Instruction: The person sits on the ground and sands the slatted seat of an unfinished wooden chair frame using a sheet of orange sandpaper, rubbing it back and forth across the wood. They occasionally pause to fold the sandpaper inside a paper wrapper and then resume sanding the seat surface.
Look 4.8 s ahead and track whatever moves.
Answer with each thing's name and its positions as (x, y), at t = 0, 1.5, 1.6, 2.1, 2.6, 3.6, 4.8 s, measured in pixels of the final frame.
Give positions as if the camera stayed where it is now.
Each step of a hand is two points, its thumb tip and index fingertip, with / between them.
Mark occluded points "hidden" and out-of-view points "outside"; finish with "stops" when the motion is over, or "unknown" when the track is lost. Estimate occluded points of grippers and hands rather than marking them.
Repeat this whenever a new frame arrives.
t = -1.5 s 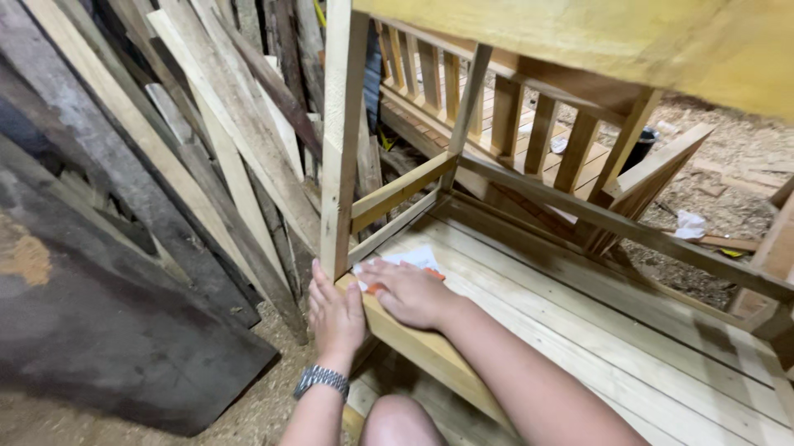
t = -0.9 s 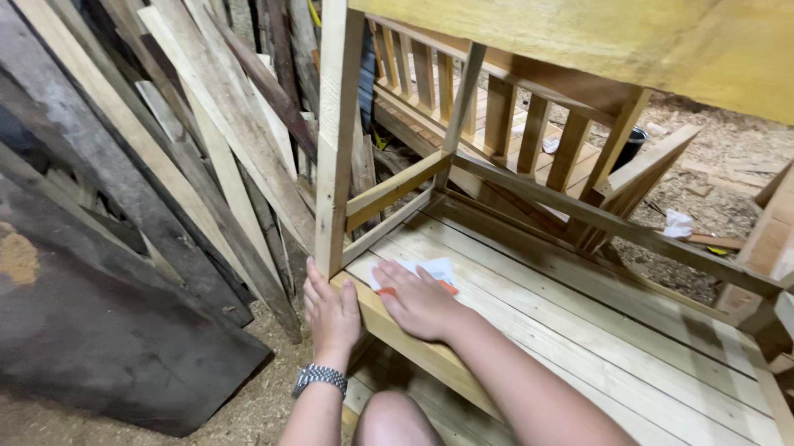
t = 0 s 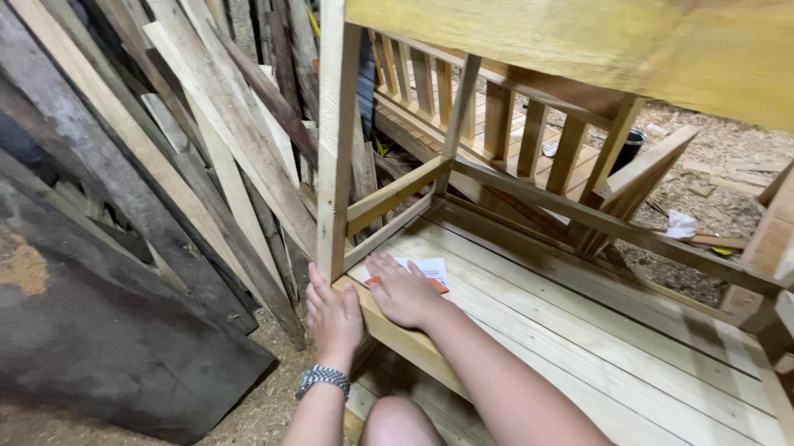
orange sandpaper sheet with white backing: (419, 273) (484, 295) (485, 297) (474, 301) (489, 311) (451, 323) (425, 303)
left hand: (351, 286)/(309, 266) (461, 292)/(461, 280) (464, 298)/(452, 267) (465, 302)/(462, 266) (474, 302)/(465, 289) (357, 269)/(301, 244) (355, 271)/(311, 257)
right hand: (372, 288)/(370, 262) (506, 308)/(496, 288) (511, 306)/(522, 278) (479, 325)/(494, 289) (515, 300)/(515, 292) (467, 339)/(450, 306) (436, 324)/(423, 292)

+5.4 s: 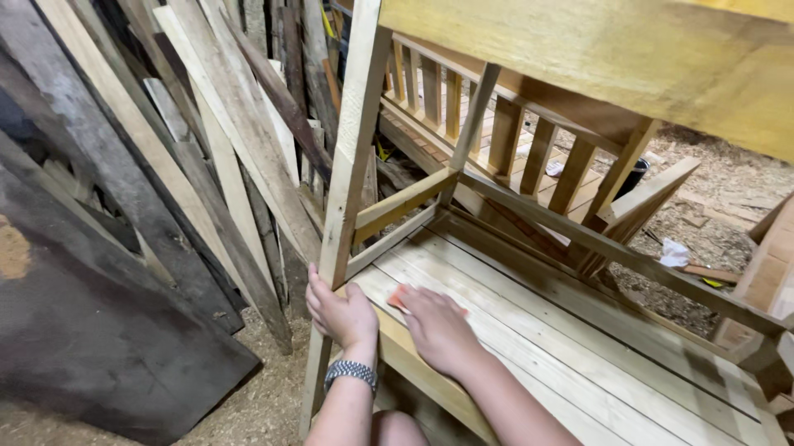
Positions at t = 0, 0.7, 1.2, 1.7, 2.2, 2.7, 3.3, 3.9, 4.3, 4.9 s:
orange sandpaper sheet with white backing: (404, 299) (459, 298) (445, 319) (443, 325) (443, 338) (449, 335) (447, 330) (469, 335) (479, 340) (448, 308)
right hand: (410, 314)/(402, 293) (461, 311)/(457, 290) (450, 325)/(441, 308) (451, 333)/(440, 309) (455, 348)/(458, 338) (434, 325)/(434, 314) (438, 328)/(437, 324) (474, 331)/(459, 317) (484, 339)/(476, 338) (448, 332)/(500, 269)

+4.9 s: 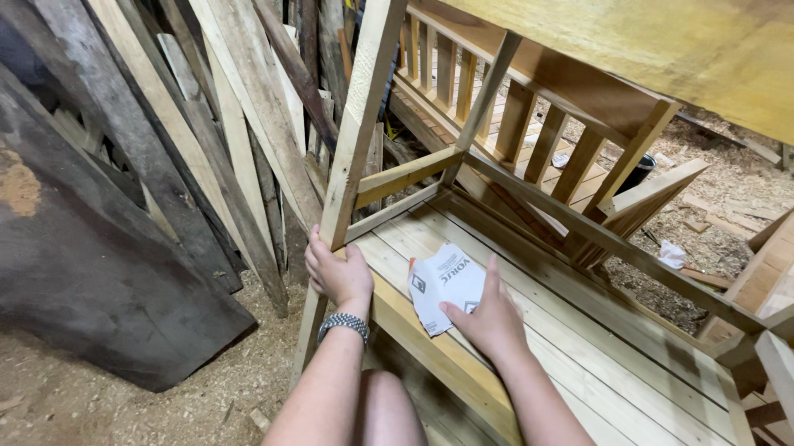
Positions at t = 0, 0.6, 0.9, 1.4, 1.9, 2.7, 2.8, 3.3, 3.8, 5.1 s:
orange sandpaper sheet with white backing: (445, 286) (458, 283) (443, 290) (448, 297) (445, 291) (433, 305) (428, 316) (434, 298) (428, 314) (451, 286)
left hand: (350, 246)/(314, 226) (348, 248)/(313, 226) (348, 248)/(311, 227) (346, 247)/(306, 227) (355, 250)/(341, 227) (406, 300)/(412, 279) (407, 301)/(413, 283) (406, 299)/(409, 272) (412, 299)/(418, 285) (425, 307)/(421, 249)
right hand: (444, 308)/(500, 253) (476, 282)/(481, 266) (450, 306)/(471, 269) (462, 309)/(471, 296) (463, 314)/(455, 307) (452, 332)/(452, 323) (452, 334)/(452, 328) (454, 329)/(454, 328) (455, 337)/(455, 335) (438, 324)/(434, 293)

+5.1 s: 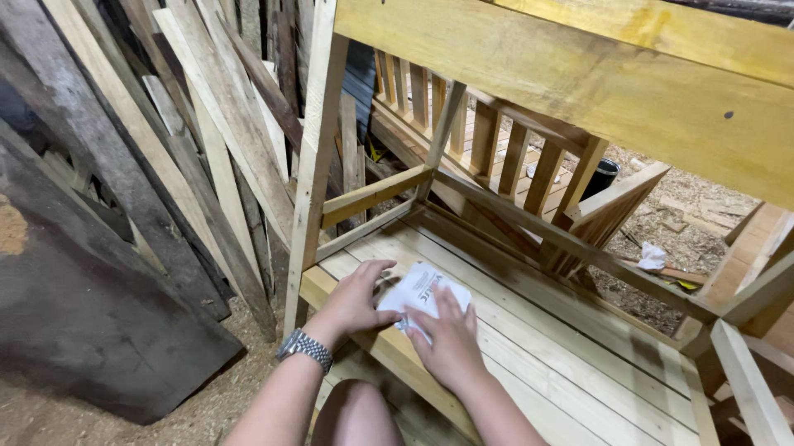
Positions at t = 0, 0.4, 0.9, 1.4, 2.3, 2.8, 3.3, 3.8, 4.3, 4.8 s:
orange sandpaper sheet with white backing: (423, 296) (420, 294) (420, 297) (411, 302) (402, 305) (383, 297) (378, 296) (405, 292) (382, 292) (385, 293)
left hand: (399, 318)/(392, 263) (377, 281)/(376, 255) (354, 291)/(343, 268) (332, 269)/(273, 282) (326, 272)/(288, 254) stops
right hand: (413, 334)/(409, 305) (406, 320)/(411, 294) (388, 312)/(395, 300) (392, 313)/(425, 259) (387, 320)/(411, 287) (374, 307)/(391, 294) (375, 296)/(385, 287) (420, 302)/(445, 268) (394, 320)/(397, 308) (386, 315)/(402, 315)

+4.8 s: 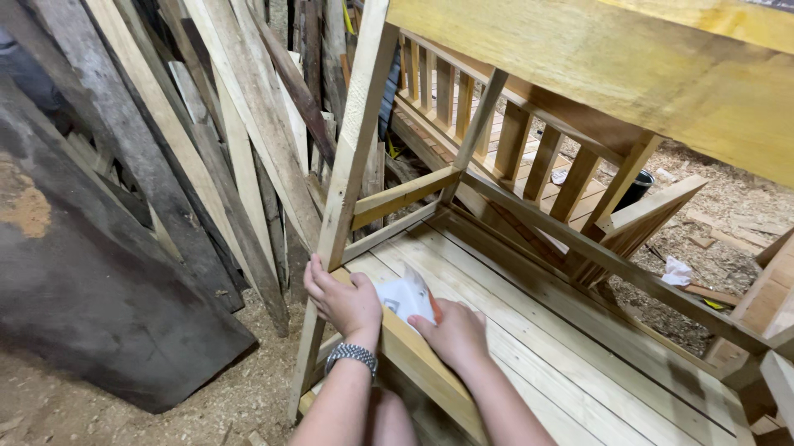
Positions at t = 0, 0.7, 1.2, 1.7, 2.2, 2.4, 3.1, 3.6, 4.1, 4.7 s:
orange sandpaper sheet with white backing: (408, 299) (402, 297) (399, 301) (401, 312) (409, 322) (428, 335) (412, 313) (411, 314) (412, 316) (417, 322)
left hand: (353, 274)/(313, 255) (353, 274)/(313, 256) (341, 279)/(312, 259) stops
right hand: (409, 321)/(424, 322) (403, 317)/(417, 316) (397, 318)/(411, 319) (405, 329)/(417, 333) (421, 341)/(426, 343) (437, 357)/(440, 353) (416, 329)/(428, 334) (417, 329)/(426, 332) (420, 333)/(424, 336) (425, 341)/(433, 346)

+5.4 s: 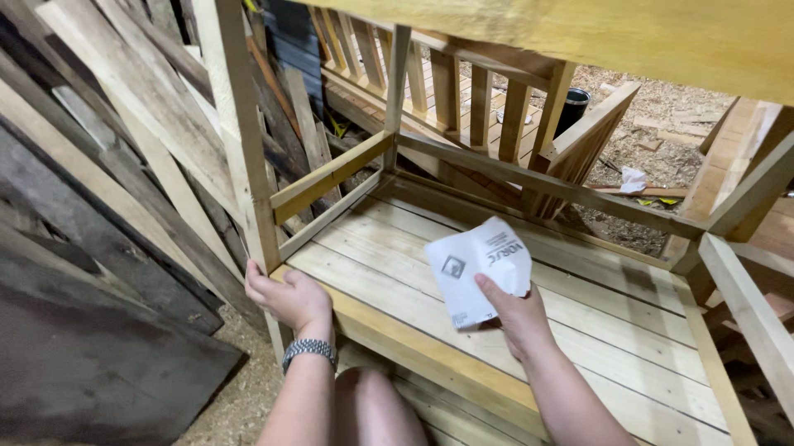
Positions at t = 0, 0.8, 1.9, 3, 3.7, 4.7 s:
orange sandpaper sheet with white backing: (479, 270) (450, 310) (445, 319) (448, 325) (450, 331) (418, 310)
left hand: (285, 274)/(249, 262) (284, 273)/(237, 265) (416, 321)/(414, 315) (420, 328)/(419, 317) (418, 330)/(423, 315) (416, 320)/(412, 293)
right hand: (481, 279)/(485, 266) (465, 332)/(482, 297) (474, 354)/(483, 304) (473, 360)/(482, 350) (474, 361)/(485, 354) (455, 342)/(447, 333)

